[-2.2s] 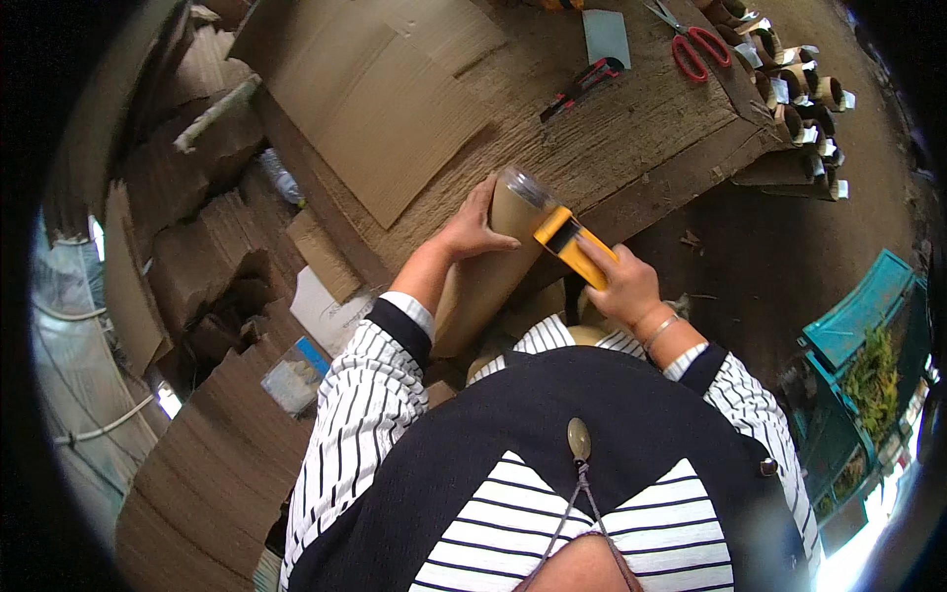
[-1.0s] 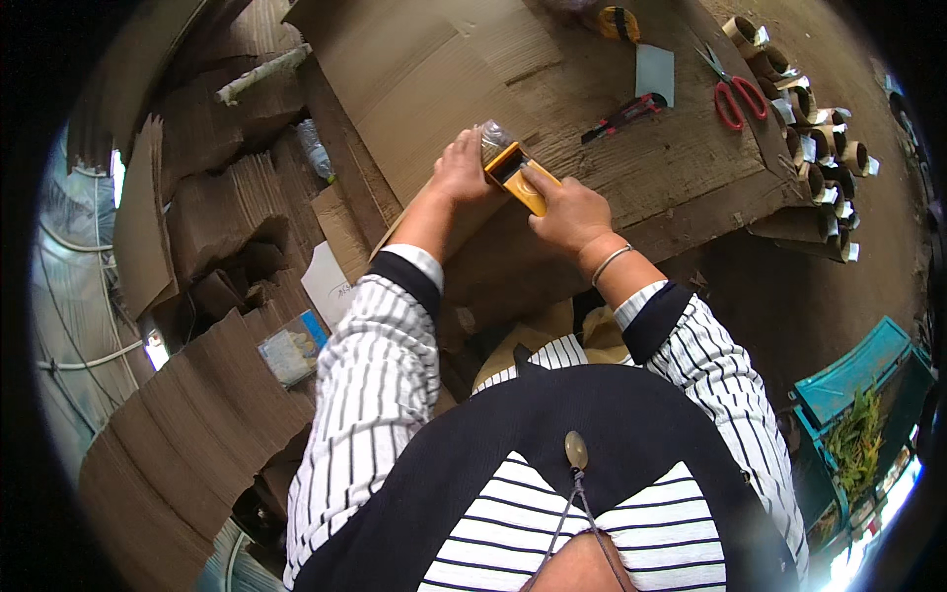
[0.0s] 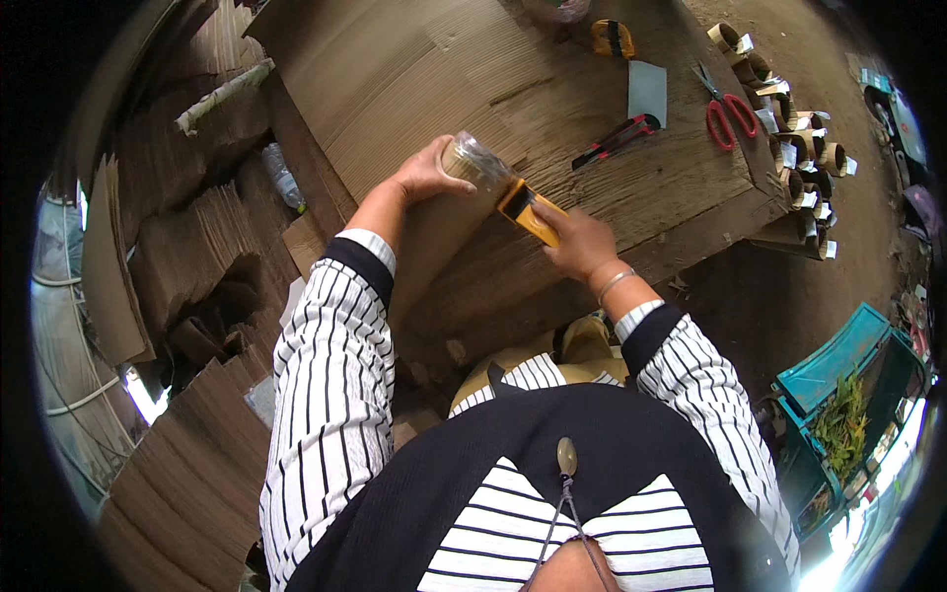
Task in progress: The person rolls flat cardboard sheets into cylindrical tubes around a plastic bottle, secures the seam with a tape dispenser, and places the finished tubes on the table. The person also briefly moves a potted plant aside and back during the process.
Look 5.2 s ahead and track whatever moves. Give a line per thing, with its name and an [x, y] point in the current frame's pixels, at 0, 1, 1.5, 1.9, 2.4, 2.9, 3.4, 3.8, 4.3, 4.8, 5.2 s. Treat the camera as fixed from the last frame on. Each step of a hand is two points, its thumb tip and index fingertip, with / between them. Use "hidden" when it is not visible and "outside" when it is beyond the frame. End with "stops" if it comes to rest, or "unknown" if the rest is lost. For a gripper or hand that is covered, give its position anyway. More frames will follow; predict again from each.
rolled cardboard tube: [436, 234] [483, 293] [424, 251] [404, 257] [425, 227] [417, 217] [431, 199] [433, 213] [499, 264] [492, 276] [488, 264]
yellow tape dispenser: [531, 213] [624, 332] [501, 229] [533, 260] [523, 227] [513, 219] [491, 187] [578, 259] [681, 245] [628, 234] [635, 204]
left hand: [474, 195]/[460, 143] [524, 264]/[498, 197] [423, 205]/[403, 167] [478, 222]/[436, 168] [449, 203]/[423, 145] [447, 195]/[425, 127] [455, 187]/[435, 120] [456, 196]/[427, 138] [581, 266]/[569, 199] [569, 278]/[527, 216] [560, 260]/[533, 200]
right hand: [551, 249]/[538, 210] [634, 364]/[628, 326] [522, 266]/[505, 221] [564, 306]/[544, 250] [547, 259]/[529, 219] [536, 258]/[517, 211] [506, 199]/[501, 181] [590, 269]/[573, 231] [707, 264]/[688, 218] [661, 239]/[623, 230] [664, 208]/[632, 190]

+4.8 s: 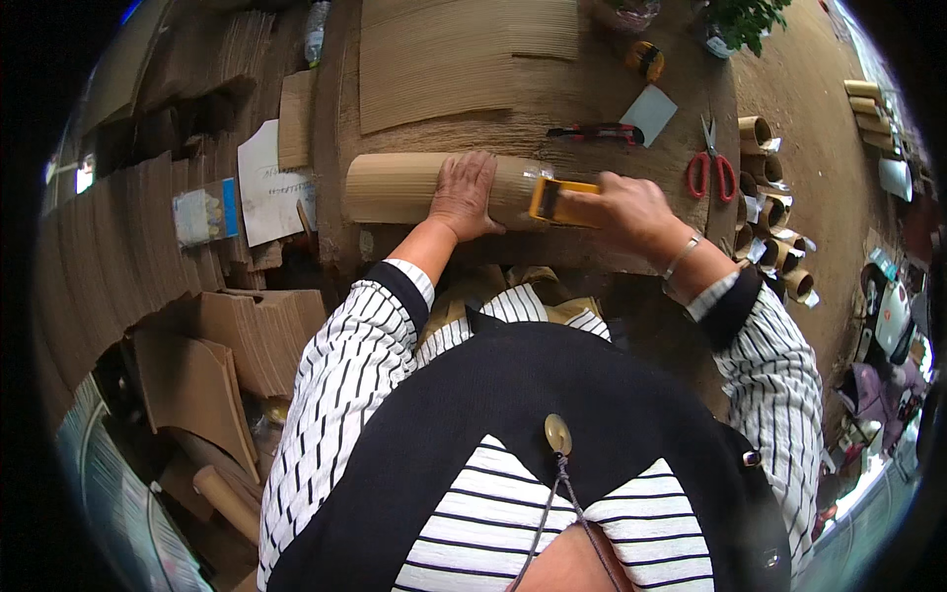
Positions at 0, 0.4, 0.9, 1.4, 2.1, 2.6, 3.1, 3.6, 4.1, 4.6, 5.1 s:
rolled cardboard tube: [436, 189] [438, 175] [456, 132] [452, 145] [440, 215] [440, 190] [441, 173] [466, 178] [459, 157] [461, 157] [554, 133]
yellow tape dispenser: [570, 204] [591, 193] [571, 241] [513, 230] [583, 217] [592, 216] [565, 329] [470, 283] [567, 293] [551, 311] [573, 313]
left hand: [501, 228]/[493, 155] [501, 207]/[506, 145] [533, 166]/[544, 111] [546, 192]/[550, 133] [488, 262]/[479, 204] [509, 233]/[520, 159] [524, 205]/[534, 144] [526, 163]/[540, 107] [430, 181]/[434, 140] [362, 157]/[378, 136] [552, 74]/[553, 72]
right hand: [597, 224]/[568, 199] [615, 211]/[595, 179] [579, 247]/[587, 216] [519, 233]/[512, 206] [599, 212]/[571, 191] [600, 224]/[592, 188] [572, 340]/[576, 306] [483, 292]/[468, 264] [568, 303]/[577, 272] [545, 323]/[565, 289] [565, 327]/[593, 296]

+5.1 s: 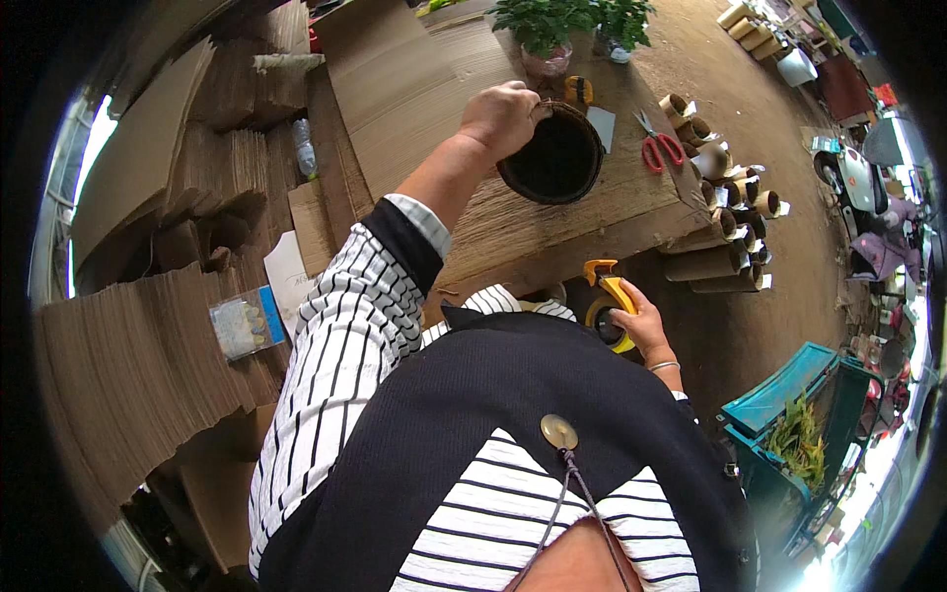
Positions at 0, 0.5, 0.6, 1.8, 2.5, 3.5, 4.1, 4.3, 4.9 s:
rolled cardboard tube: [550, 154] [575, 241] [581, 244] [541, 259] [537, 252] [465, 280] [455, 291] [442, 289] [412, 256]
yellow tape dispenser: [611, 302] [668, 236] [667, 219] [643, 229] [645, 256] [534, 214] [550, 265] [575, 253] [573, 223]
left hand: [536, 114]/[534, 114] [560, 223]/[558, 222] [565, 236]/[569, 229] [519, 293]/[508, 292] [489, 288]/[489, 269] [459, 332]/[432, 316] [442, 360]/[415, 321] [424, 347]/[402, 318] [376, 270]/[375, 264]
right hand: [611, 314]/[620, 282] [667, 255]/[678, 214] [665, 239]/[675, 198] [648, 250]/[621, 211] [653, 277]/[627, 238] [525, 222]/[484, 208] [559, 266]/[521, 264] [577, 246]/[551, 242] [566, 229]/[572, 206]

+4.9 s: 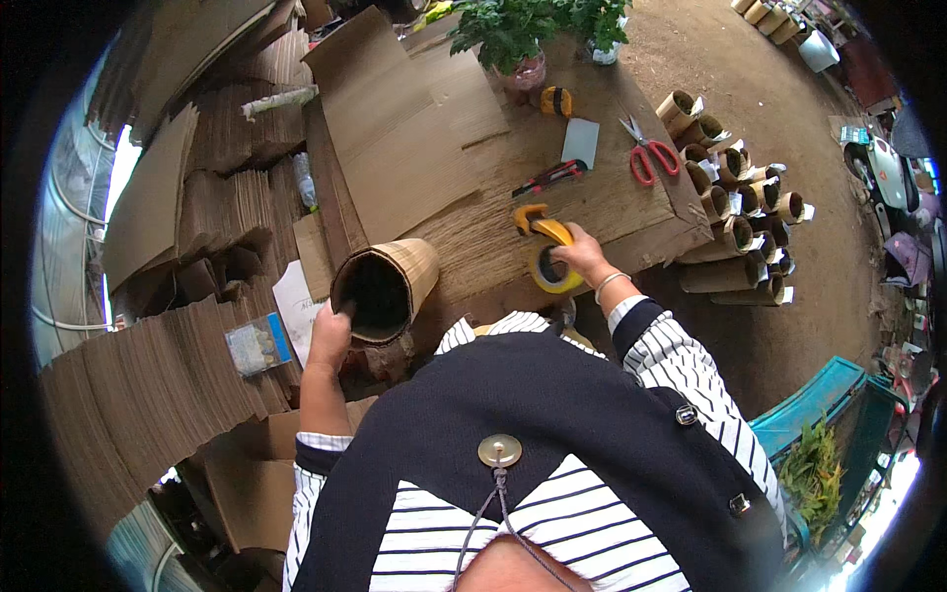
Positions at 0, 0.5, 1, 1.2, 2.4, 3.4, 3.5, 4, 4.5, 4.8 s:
rolled cardboard tube: [388, 287] [441, 272] [446, 258] [447, 250] [438, 257] [442, 234] [452, 234] [471, 249] [468, 248] [461, 246]
yellow tape dispenser: [549, 249] [583, 238] stops
pale blue paper label: [580, 142] [580, 142] [582, 132] [582, 134] [545, 119] [484, 304] [486, 306] [416, 206] [416, 202] [388, 209]
left hand: [352, 302]/[355, 295] [376, 278]/[382, 241] [385, 243]/[387, 224] [383, 226]/[387, 223] [385, 237]/[375, 202] [411, 230]/[402, 197] [426, 227]/[415, 188] [444, 244]/[448, 218] [437, 242]/[425, 208] [433, 233]/[417, 203]
right hand: [551, 251]/[561, 225] [586, 188]/[599, 179] [558, 156]/[593, 136] [556, 159]/[581, 135] [548, 137]/[547, 130] [526, 284]/[527, 275] [531, 285]/[532, 273] [480, 201]/[478, 186] [469, 190]/[474, 186] [449, 208]/[447, 170]

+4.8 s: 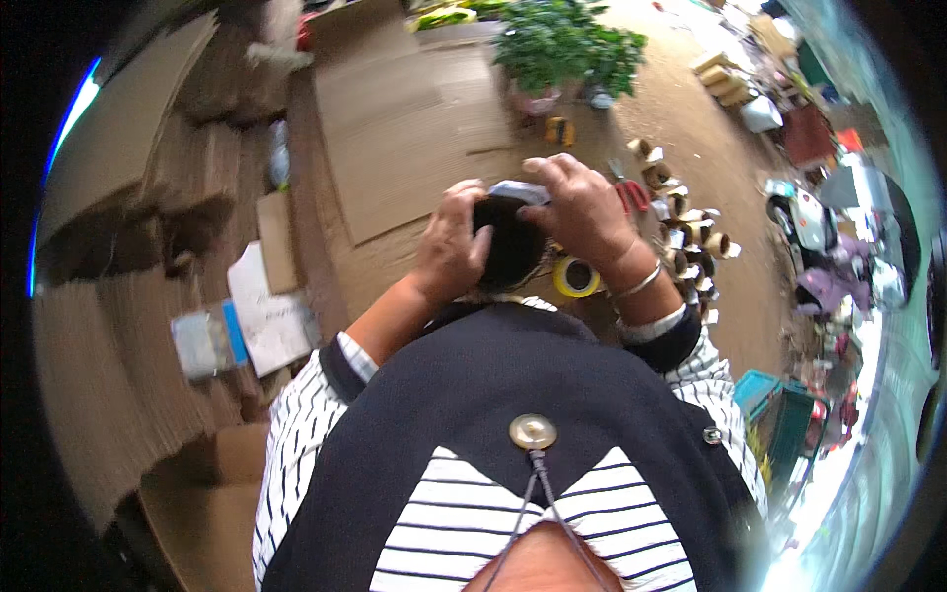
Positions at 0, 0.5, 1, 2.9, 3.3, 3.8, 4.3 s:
rolled cardboard tube: [506, 246] [495, 223] [677, 198] [694, 213] stops
pale blue paper label: [518, 192] [535, 165] [751, 183] hidden hidden hidden hidden
red and black utility knife: [548, 194] [548, 194] [548, 194] [552, 176] [564, 178] stops
flat cardboard sheet: [382, 126] [382, 126] [382, 126] [374, 125] [383, 143] [383, 129] [390, 156]
leafy plant in pink wrapped pot: [539, 59] [539, 59] [539, 59] [539, 59] [539, 59] [539, 59] [521, 83]
left hand: [484, 230]/[483, 197] [451, 200]/[434, 162] [441, 271]/[440, 248] [415, 215]/[396, 195] [426, 291]/[412, 265] [433, 202]/[417, 180] [438, 204]/[418, 185]
right hand: [526, 207]/[534, 172] [531, 256]/[532, 252] [709, 208]/[713, 210] [567, 213]/[563, 199] [466, 248]/[462, 238] [547, 129]/[553, 126] [552, 140]/[542, 128]

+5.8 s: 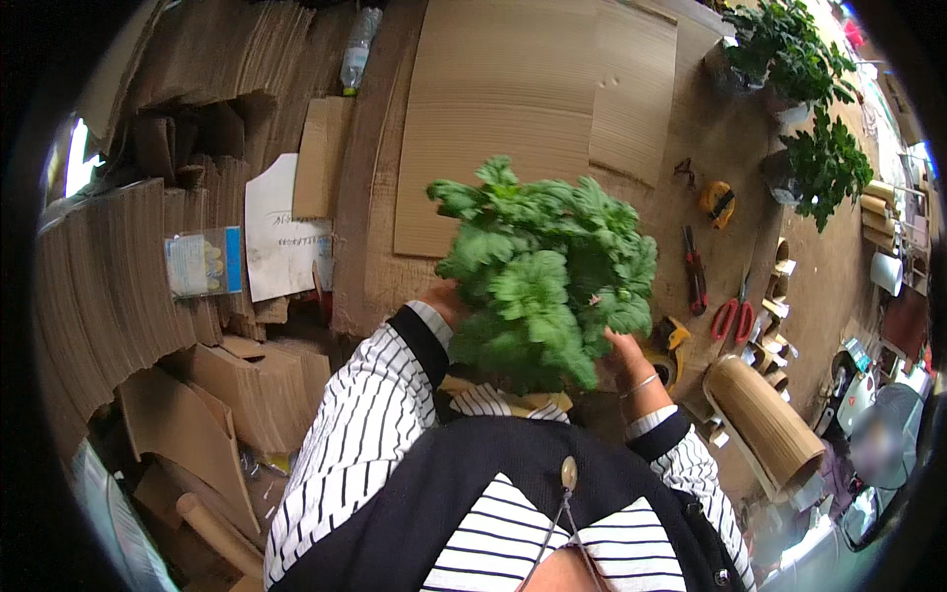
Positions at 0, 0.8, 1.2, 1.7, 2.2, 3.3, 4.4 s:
leafy plant in pink wrapped pot: [545, 281] [422, 325] [388, 320] [486, 216] [485, 196] [485, 315] [483, 338]
folded white paper label: hidden [527, 241] [493, 222] [338, 142] [338, 142] hidden hidden
left hand: [477, 269]/[498, 260] [479, 225]/[500, 218] [437, 213]/[453, 209] [339, 217]/[346, 217] [503, 251]/[505, 248] [499, 324]/[508, 312] [451, 287]/[479, 269]
right hand: [586, 328]/[589, 307] [543, 317]/[550, 263] [529, 301]/[533, 251] [586, 220]/[600, 202] [560, 167]/[563, 180] [548, 287]/[578, 258] [552, 313]/[571, 281]

